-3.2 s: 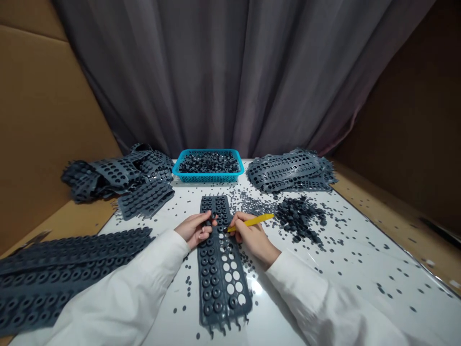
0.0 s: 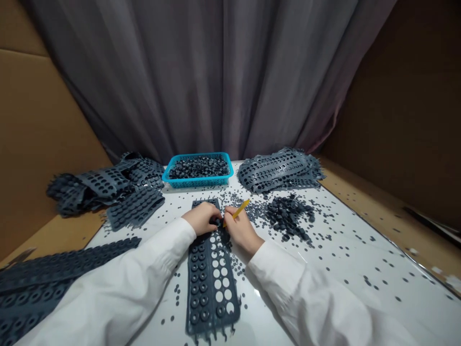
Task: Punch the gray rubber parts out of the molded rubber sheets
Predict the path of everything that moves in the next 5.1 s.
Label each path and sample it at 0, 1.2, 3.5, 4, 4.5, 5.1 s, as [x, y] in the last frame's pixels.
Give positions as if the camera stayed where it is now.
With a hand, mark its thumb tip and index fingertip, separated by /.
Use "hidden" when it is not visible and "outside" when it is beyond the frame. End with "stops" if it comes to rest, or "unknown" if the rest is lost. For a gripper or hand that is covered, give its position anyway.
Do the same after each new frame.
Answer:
yellow craft knife: [237, 212] [241, 212] [235, 217] [235, 217] [242, 210] [249, 218]
partly punched gray rubber sheet: [210, 269] [210, 269] [210, 269] [210, 269] [212, 255] [211, 287]
left hand: [216, 228]/[222, 224] [208, 212]/[213, 216] [197, 179]/[197, 178] [200, 154]/[199, 151] [217, 259]/[217, 257] outside
right hand: [227, 215]/[231, 223] [226, 214]/[227, 223] [223, 217]/[226, 225] [222, 215]/[224, 224] [226, 211]/[225, 217] [232, 225]/[234, 224]

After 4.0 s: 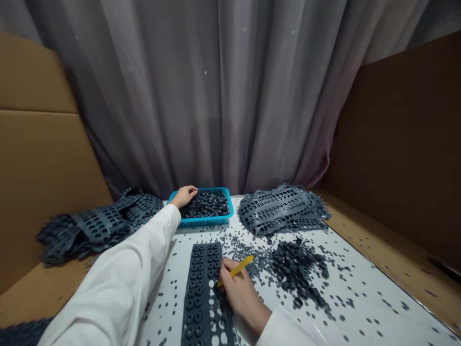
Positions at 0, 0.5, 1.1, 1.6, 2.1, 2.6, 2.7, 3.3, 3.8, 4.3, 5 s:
yellow craft knife: [236, 270] [243, 262] [251, 275] [252, 282] [252, 283] [248, 284] [248, 283] [249, 282] [252, 278] [246, 280] [246, 283]
partly punched gray rubber sheet: [206, 312] [209, 329] outside outside outside stops
left hand: [200, 191]/[199, 188] [215, 337]/[215, 333] outside [214, 306]/[219, 294] [219, 303]/[219, 301] [218, 300]/[218, 300] [220, 298]/[217, 300] [218, 295]/[217, 298] [213, 303]/[219, 297] [215, 302]/[220, 302] [220, 284]/[220, 288]
right hand: [221, 268]/[224, 280] [226, 263]/[224, 271] [233, 284]/[234, 283] [234, 292]/[239, 290] [230, 297]/[236, 293] [225, 296]/[235, 292] [225, 296]/[235, 292] [225, 297]/[235, 294] [228, 291]/[237, 289] [225, 296]/[234, 295] [225, 297]/[234, 295]

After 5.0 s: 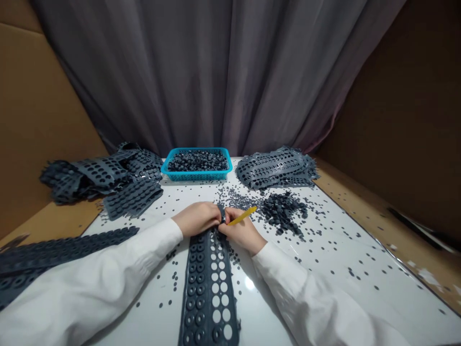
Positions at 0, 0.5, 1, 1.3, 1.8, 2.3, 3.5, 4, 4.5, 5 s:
yellow craft knife: [241, 217] [247, 216] [242, 219] [243, 219] [242, 219] [242, 220] [259, 208] [235, 233] [251, 210] [247, 211]
left hand: [219, 218]/[218, 221] [209, 211]/[208, 212] [207, 223]/[210, 219] [212, 230]/[217, 227] [215, 228]/[213, 234] [208, 208]/[208, 207] [201, 205]/[216, 209] [205, 221]/[211, 209] unknown
right hand: [223, 226]/[230, 224] [225, 221]/[232, 220] [223, 224]/[228, 224] [223, 225]/[229, 224] [222, 226]/[230, 224] [222, 226]/[229, 224] [256, 199]/[261, 197] [227, 220]/[233, 219] [236, 207]/[227, 207] [231, 216]/[233, 219]

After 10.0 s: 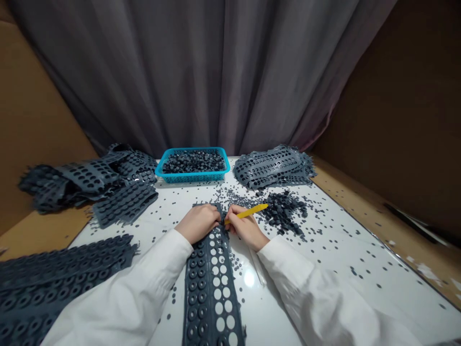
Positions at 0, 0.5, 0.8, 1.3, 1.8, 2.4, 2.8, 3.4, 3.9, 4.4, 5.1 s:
yellow craft knife: [246, 213] [242, 214] [242, 212] [242, 212] [248, 212] [241, 213] [243, 211] [241, 212] [249, 212] [240, 216] [234, 211]
left hand: [217, 223]/[217, 223] [219, 220]/[217, 224] [218, 220]/[217, 223] [217, 219]/[218, 222] [218, 222]/[218, 223] [218, 223]/[218, 223] [220, 221]/[218, 225] [217, 216]/[218, 219] [210, 208]/[213, 209] [206, 220]/[212, 217] [213, 218]/[213, 220]
right hand: [230, 216]/[229, 221] [229, 216]/[232, 223] [229, 215]/[232, 223] [229, 216]/[232, 222] [231, 215]/[230, 220] [228, 216]/[230, 224] [228, 215]/[231, 223] [228, 215]/[230, 223] [229, 213]/[229, 218] [223, 217]/[223, 223] [220, 214]/[222, 225]

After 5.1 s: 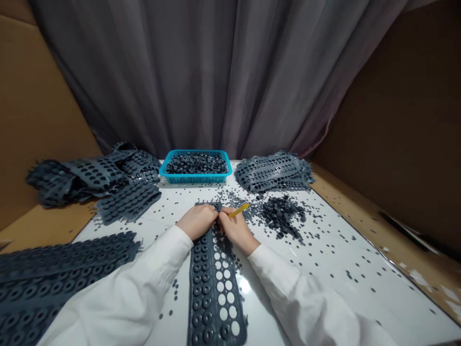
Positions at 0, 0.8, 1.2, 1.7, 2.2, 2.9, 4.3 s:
yellow craft knife: [236, 212] [253, 214] [256, 225] [253, 213] [249, 206] [237, 203] [237, 203]
left hand: [215, 218]/[214, 221] [219, 200]/[221, 201] [222, 200]/[223, 209] [221, 213]/[221, 210] [218, 222]/[222, 218] [219, 222]/[223, 219] [220, 216]/[220, 220]
right hand: [222, 215]/[224, 225] [230, 212]/[228, 218] [236, 205]/[238, 206] [250, 200]/[255, 200] [235, 202]/[231, 212] [227, 206]/[229, 215] [228, 206]/[228, 214]

